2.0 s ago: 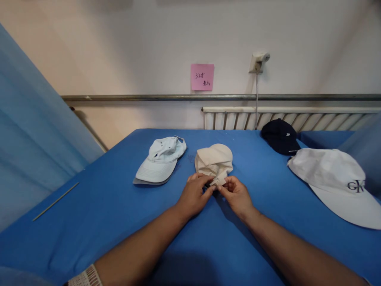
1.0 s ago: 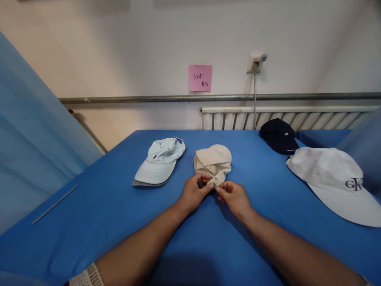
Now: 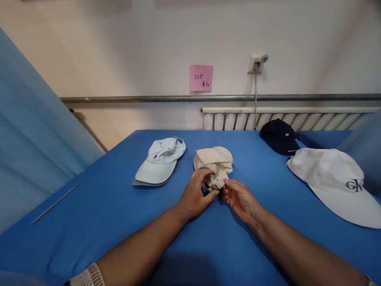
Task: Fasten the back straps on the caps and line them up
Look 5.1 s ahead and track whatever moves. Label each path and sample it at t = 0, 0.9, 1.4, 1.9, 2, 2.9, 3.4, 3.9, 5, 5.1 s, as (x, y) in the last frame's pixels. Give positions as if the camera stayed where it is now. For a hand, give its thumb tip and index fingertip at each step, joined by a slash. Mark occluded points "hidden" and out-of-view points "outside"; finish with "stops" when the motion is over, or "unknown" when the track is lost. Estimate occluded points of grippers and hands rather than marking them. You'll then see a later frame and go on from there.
left hand: (217, 192)/(215, 176) (211, 179)/(211, 178) (210, 180)/(210, 179) (214, 186)/(213, 182) (213, 185)/(213, 183) (216, 187)/(219, 189) (218, 192)/(225, 190) (216, 191)/(218, 185) (213, 189)/(210, 191) (212, 189)/(209, 192)
right hand: (224, 180)/(226, 184) (218, 180)/(216, 180) (216, 187)/(216, 181) (216, 184)/(215, 184) (215, 184)/(215, 184) (219, 182)/(219, 189) (224, 179)/(223, 184) (221, 181)/(222, 185) (215, 187)/(221, 191) (215, 188)/(220, 192)

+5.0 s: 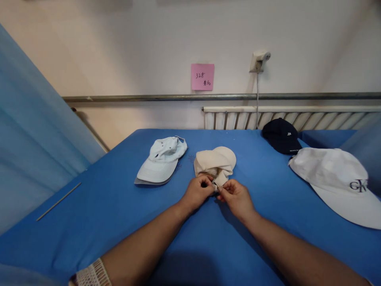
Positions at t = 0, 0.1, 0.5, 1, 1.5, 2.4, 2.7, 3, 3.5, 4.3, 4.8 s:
left hand: (214, 188)/(212, 190) (213, 188)/(210, 191) (216, 186)/(212, 190) (217, 184)/(215, 185) (217, 185)/(216, 183) (217, 186)/(221, 187) (215, 186)/(215, 194) (218, 189)/(217, 187) (215, 182)/(213, 180) (215, 181)/(213, 179) (216, 184)/(216, 180)
right hand: (217, 186)/(222, 190) (217, 187)/(221, 191) (218, 189)/(221, 193) (219, 188)/(223, 191) (218, 187)/(223, 190) (221, 187)/(219, 187) (220, 188)/(215, 182) (220, 185)/(219, 186) (220, 184)/(222, 186) (222, 185)/(219, 182) (224, 183)/(221, 181)

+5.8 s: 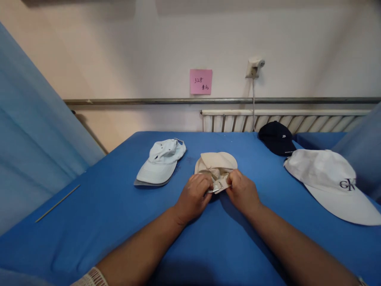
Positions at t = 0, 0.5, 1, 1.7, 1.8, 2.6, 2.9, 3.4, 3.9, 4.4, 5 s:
beige baseball cap: (215, 169) (216, 167) (217, 169) (221, 171) (221, 172) (221, 176) (224, 176) (223, 178) (220, 176) (218, 178) (218, 183)
left hand: (210, 191)/(213, 191) (209, 188)/(212, 191) (211, 191)/(214, 193) (215, 200)/(216, 194) (216, 198)/(216, 194) (208, 175)/(207, 177) (208, 182)/(207, 177) (208, 181)/(201, 172) (197, 176)/(197, 174) (204, 178)/(206, 174) (204, 178)/(205, 182)
right hand: (229, 184)/(228, 184) (225, 192)/(217, 178) (223, 196)/(220, 191) (235, 195)/(232, 184) (235, 203)/(234, 190) (229, 179)/(232, 184) (237, 172)/(240, 179) (238, 173)/(240, 181) (240, 171)/(241, 180) (229, 181)/(232, 186) (230, 181)/(232, 187)

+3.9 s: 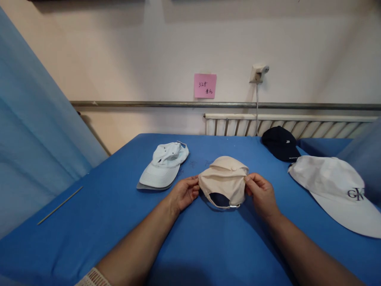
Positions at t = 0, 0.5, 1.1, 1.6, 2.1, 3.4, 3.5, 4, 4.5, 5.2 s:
beige baseball cap: (224, 181) (223, 183) (224, 188) (222, 192) (221, 190) (220, 183) (220, 183) (227, 182) (229, 183) (230, 187)
left hand: (201, 180)/(202, 178) (209, 183)/(210, 178) (210, 183)/(210, 187) (212, 185)/(213, 190) (208, 182)/(210, 186) (205, 182)/(204, 184) (201, 178)/(200, 180) (202, 179)/(201, 176) (211, 184)/(209, 178) (208, 183)/(206, 183)
right hand: (246, 177)/(247, 186) (235, 187)/(237, 192) (236, 187)/(238, 193) (231, 194)/(234, 199) (238, 183)/(236, 181) (239, 183)/(239, 185) (241, 183)/(240, 184) (255, 180)/(252, 177) (253, 180)/(252, 175) (256, 180)/(252, 177)

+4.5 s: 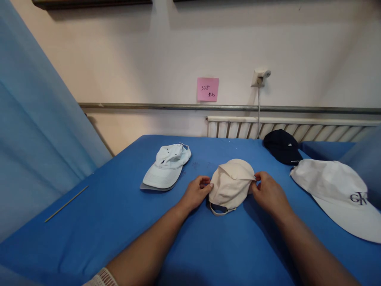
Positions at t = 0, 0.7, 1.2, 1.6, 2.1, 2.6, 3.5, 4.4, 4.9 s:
beige baseball cap: (231, 184) (232, 188) (229, 189) (223, 189) (223, 188) (220, 194) (219, 196) (223, 193) (228, 188)
left hand: (213, 185)/(211, 180) (210, 185)/(208, 184) (217, 192)/(218, 188) (209, 182)/(207, 181) (209, 182)/(207, 183) (202, 177)/(203, 179) (198, 183)/(196, 187) (202, 189)/(202, 191) (202, 187)/(201, 188)
right hand: (254, 182)/(254, 178) (257, 183)/(254, 179) (252, 186)/(248, 182) (256, 184)/(251, 182) (234, 196)/(237, 202) (233, 203)/(241, 210) (240, 191)/(241, 193) (245, 184)/(247, 183) (250, 183)/(252, 182)

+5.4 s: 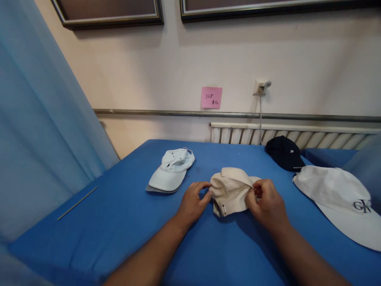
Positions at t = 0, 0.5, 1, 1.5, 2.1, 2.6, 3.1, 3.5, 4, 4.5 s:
beige baseball cap: (232, 191) (226, 196) (230, 194) (231, 194) (227, 188) (222, 196) (220, 197) (221, 197) (219, 192) (216, 199)
left hand: (210, 192)/(211, 186) (203, 184)/(203, 181) (214, 200)/(212, 185) (211, 191)/(211, 193) (201, 179)/(200, 181) (198, 179)/(198, 179) (193, 178)/(193, 179) (198, 194)/(198, 196) (194, 181)/(193, 182) (191, 178)/(190, 180)
right hand: (252, 191)/(254, 189) (241, 198)/(242, 198) (243, 196)/(244, 195) (244, 196)/(243, 195) (261, 181)/(262, 178) (256, 185)/(259, 192) (245, 188)/(244, 187) (245, 188)/(245, 188) (246, 188)/(248, 191) (245, 193)/(250, 203)

